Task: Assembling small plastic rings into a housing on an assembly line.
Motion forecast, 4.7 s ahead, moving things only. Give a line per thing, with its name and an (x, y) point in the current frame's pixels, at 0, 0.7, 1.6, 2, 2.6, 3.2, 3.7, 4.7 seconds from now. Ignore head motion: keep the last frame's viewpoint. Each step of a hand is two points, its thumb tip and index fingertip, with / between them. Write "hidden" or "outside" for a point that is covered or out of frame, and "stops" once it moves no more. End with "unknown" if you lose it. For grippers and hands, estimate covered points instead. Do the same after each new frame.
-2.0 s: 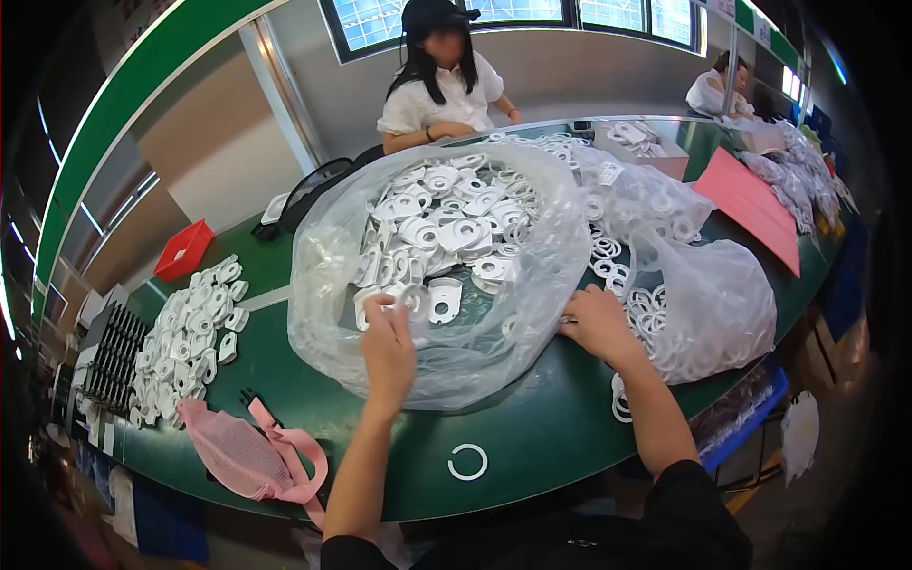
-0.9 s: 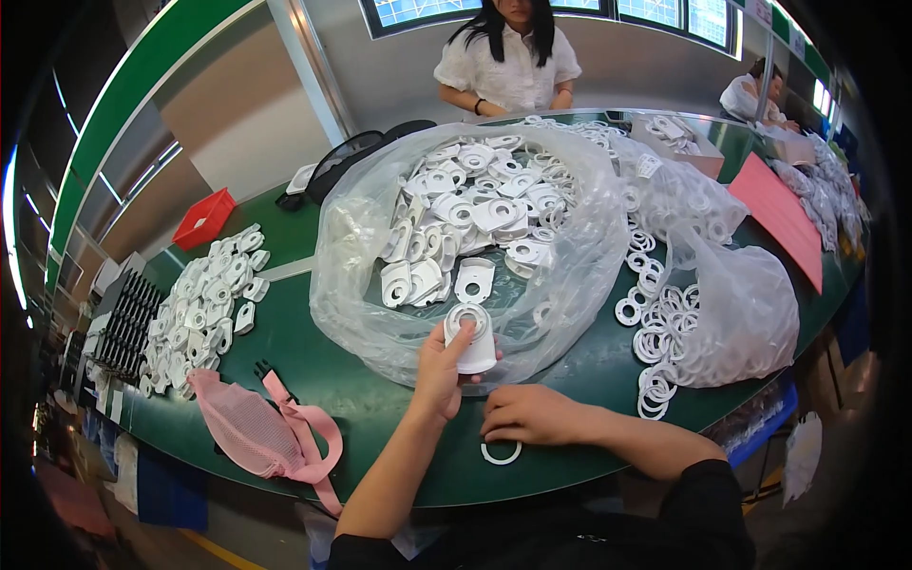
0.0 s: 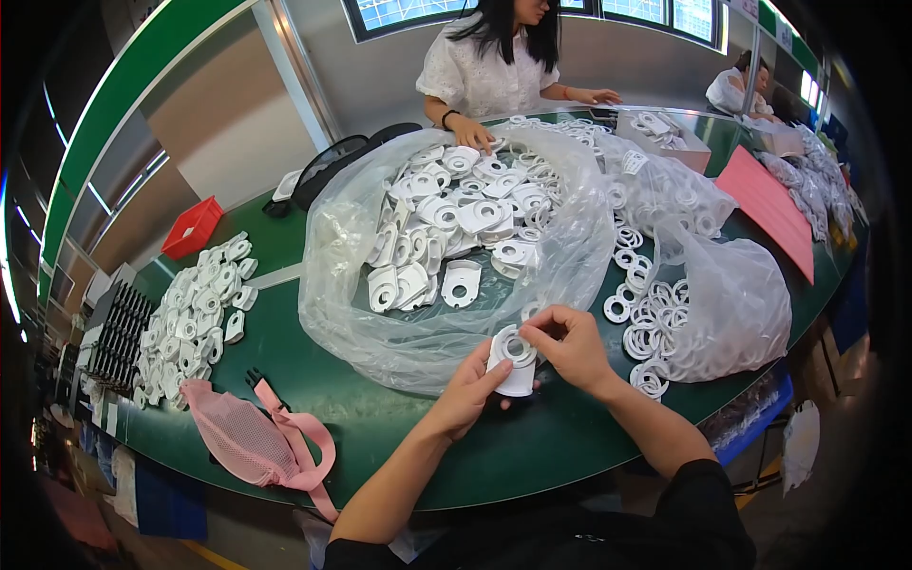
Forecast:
white split ring: (517, 346) (524, 365) (513, 352) (513, 375) (510, 343) (513, 343) (508, 340) hidden
left hand: (512, 364)/(520, 339) (516, 369)/(519, 355) (502, 354)/(512, 355) (501, 359)/(497, 364) (520, 369)/(502, 339) (522, 372)/(501, 326) (510, 371)/(494, 324) (405, 296)/(388, 279)
right hand: (526, 333)/(528, 331) (528, 343)/(522, 341) (527, 329)/(521, 334) (518, 354)/(515, 352) (521, 332)/(527, 338) (520, 332)/(534, 332) (530, 339)/(528, 336) (564, 342)/(561, 314)

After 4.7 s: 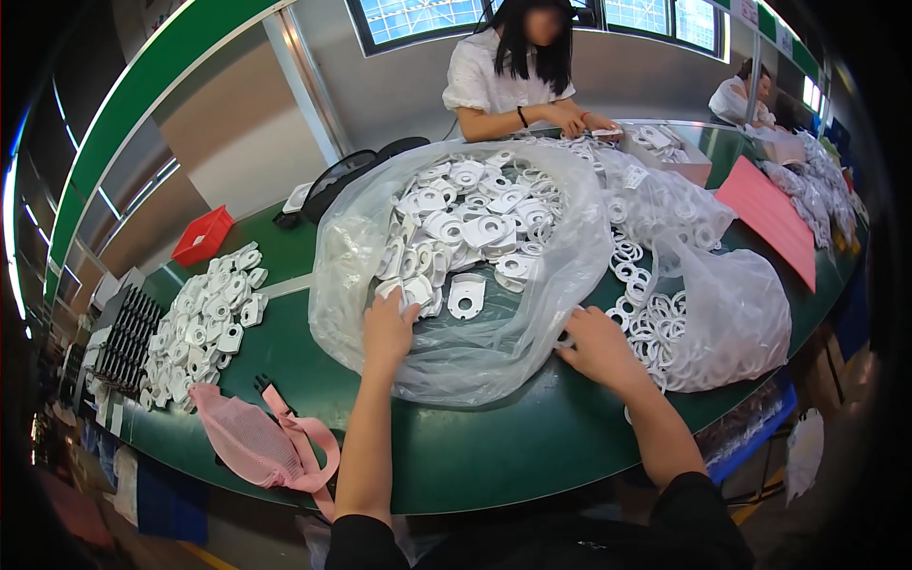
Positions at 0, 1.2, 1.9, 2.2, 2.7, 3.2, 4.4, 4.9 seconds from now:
white plastic housing: (389, 294) (520, 397) (527, 380) (526, 380) (520, 373) (522, 372) (534, 391) (533, 408)
white flat ring: (564, 339) (509, 367) (526, 362) (525, 362) (518, 357) hidden hidden hidden
white split ring: hidden hidden hidden (591, 334) (552, 313) (524, 354) (541, 378) (539, 397)
left hand: (412, 308)/(395, 291) (513, 361)/(527, 360) (516, 361)/(536, 355) (518, 366)/(535, 355) (519, 375)/(528, 350) (518, 381)/(526, 346) (535, 385)/(536, 368) (529, 382)/(522, 390)
right hand: (565, 353)/(562, 327) (526, 357)/(516, 346) (621, 382)/(628, 373) (600, 330)/(603, 324) (577, 325)/(570, 317) (563, 367)/(547, 361) (547, 362)/(539, 360) (538, 379)/(547, 376)

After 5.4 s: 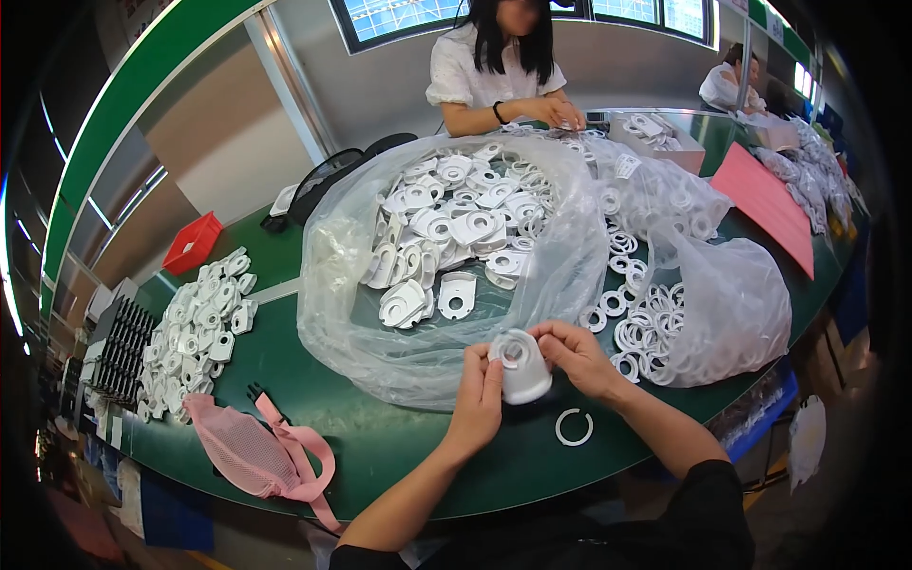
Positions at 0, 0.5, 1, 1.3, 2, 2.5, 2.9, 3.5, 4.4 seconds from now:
white plastic housing: (520, 366) (529, 382) (519, 363) (534, 370) (295, 291) hidden hidden hidden hidden
white split ring: (512, 352) (527, 379) (512, 351) (533, 360) hidden hidden hidden hidden hidden
white split ring: (573, 426) (573, 426) (573, 426) (573, 426) (573, 426) (573, 426) (573, 426) (574, 429) (543, 375)
white plastic housing: (402, 302) (402, 302) (402, 302) (402, 302) (402, 302) (404, 300) (440, 321) (487, 372) (538, 394)
white flat ring: (591, 318) (591, 318) (591, 318) (591, 318) (591, 318) (591, 318) (591, 306) (480, 357) hidden
left hand: (503, 363)/(504, 353) (516, 370)/(517, 382) (513, 366)/(501, 344) (539, 389)/(523, 353) (312, 299)/(303, 293) (406, 320)/(387, 309) (429, 314)/(428, 315) (481, 350)/(493, 348) (543, 404)/(545, 362)
right hand: (540, 341)/(529, 348) (536, 366)/(527, 361) (534, 347)/(527, 350) (534, 353)/(542, 357) (587, 301)/(586, 300) (587, 337)/(593, 315) (581, 322)/(583, 306) (563, 412)/(559, 401) (548, 359)/(540, 350)

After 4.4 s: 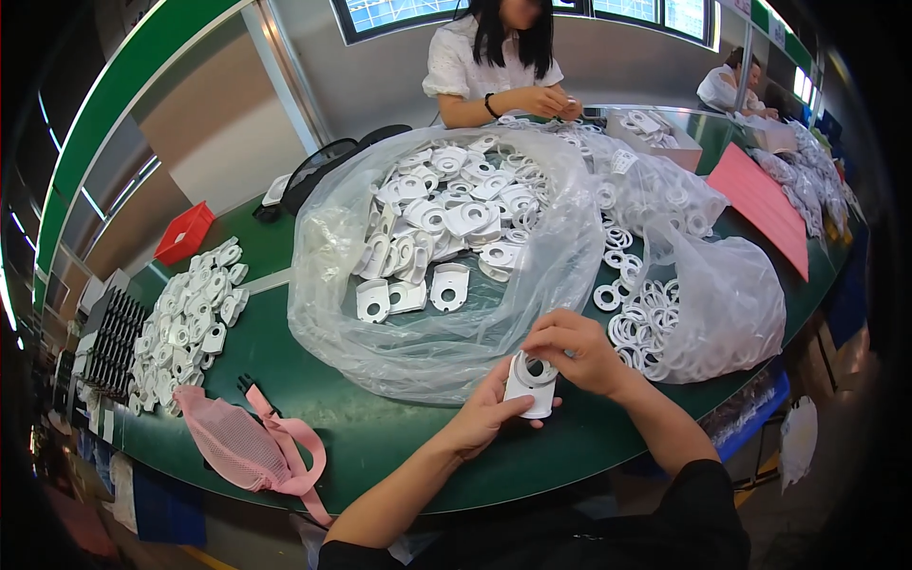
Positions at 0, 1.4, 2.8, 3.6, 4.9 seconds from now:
white split ring: (536, 368) (528, 384) (514, 348) (528, 359) (521, 352)
white plastic housing: (530, 388) (523, 398) (520, 360) (533, 374) (526, 367)
left hand: (535, 398)/(537, 355) (514, 374)/(514, 379) (524, 379)/(506, 347) (532, 389)/(518, 342) (526, 384)/(510, 335)
right hand: (540, 352)/(533, 343) (531, 363)/(530, 362) (530, 338)/(532, 344) (528, 351)/(546, 351) (530, 348)/(537, 349)

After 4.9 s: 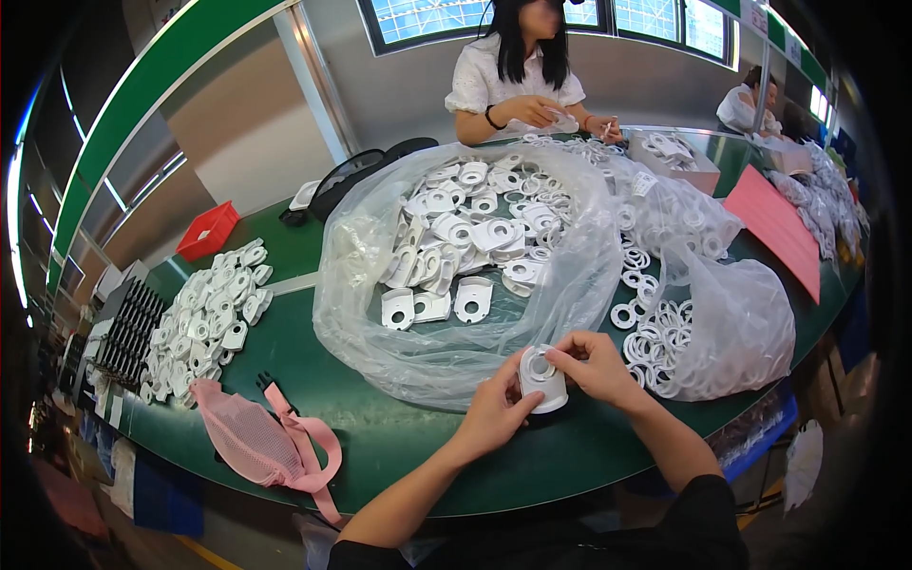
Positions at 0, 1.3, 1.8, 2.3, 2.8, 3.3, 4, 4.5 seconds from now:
white plastic housing: (398, 308) (398, 308) (393, 305) (534, 350) (521, 366) (535, 391) (537, 389) (525, 373)
white flat ring: hidden hidden hidden hidden hidden (608, 317) (534, 372) hidden
white split ring: hidden hidden hidden hidden hidden hidden (646, 409) (521, 359)
left hand: (542, 396)/(529, 349) (325, 270)/(307, 261) (409, 321)/(395, 319) (540, 375)/(526, 372) (477, 349)/(518, 352) (504, 360)/(541, 374) (535, 378)/(545, 369) (529, 396)/(531, 355)
right hand: (548, 361)/(554, 363) (533, 536)/(478, 553) outside (663, 484)/(643, 490) (615, 312)/(626, 301) (622, 320)/(621, 320) (644, 416)/(652, 409) (559, 382)/(537, 368)

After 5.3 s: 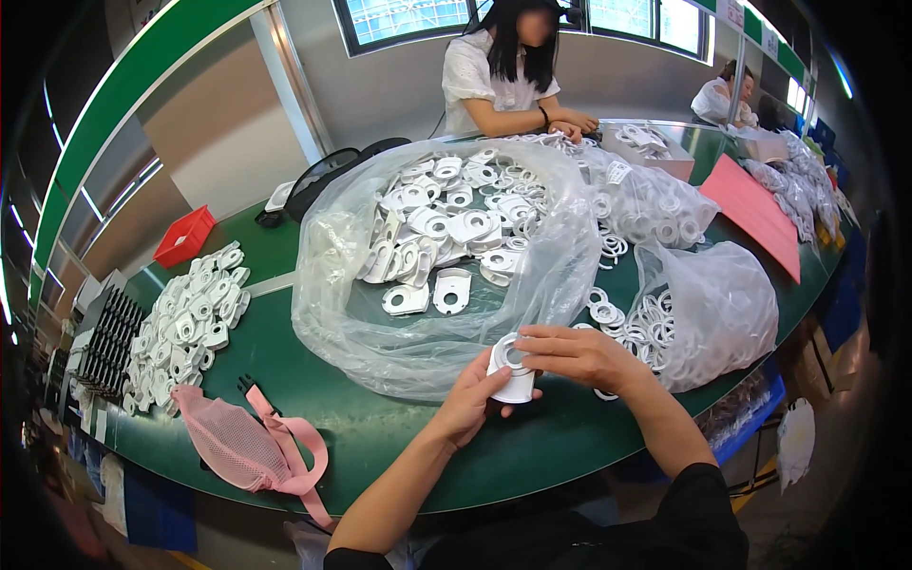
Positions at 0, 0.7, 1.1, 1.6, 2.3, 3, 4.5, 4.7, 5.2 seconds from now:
white plastic housing: (512, 369) (521, 381) (528, 397) (533, 361) (528, 388) (518, 366) hidden hidden hidden
white split ring: (516, 353) (528, 370) (533, 386) (526, 354) (513, 382) (517, 351) hidden hidden hidden
white plastic housing: (405, 299) (405, 299) (405, 299) (405, 299) (405, 299) (405, 299) (405, 299) (438, 310) (559, 382)
white flat ring: hidden hidden hidden hidden hidden hidden (615, 278) (606, 285) (529, 374)
left hand: (510, 368)/(520, 348) (529, 388)/(530, 362) (518, 377)/(514, 379) (516, 368)/(524, 363) (512, 367)/(509, 369) (518, 380)/(505, 354) (412, 312)/(393, 304) (417, 321)/(399, 311) (510, 352)/(519, 350)
right hand: (554, 366)/(534, 360) (534, 357)/(525, 351) (531, 369)/(531, 366) (536, 342)/(526, 343) (528, 366)/(521, 362) (527, 360)/(535, 352) (614, 274)/(615, 266) (603, 283)/(608, 269) (535, 363)/(530, 349)

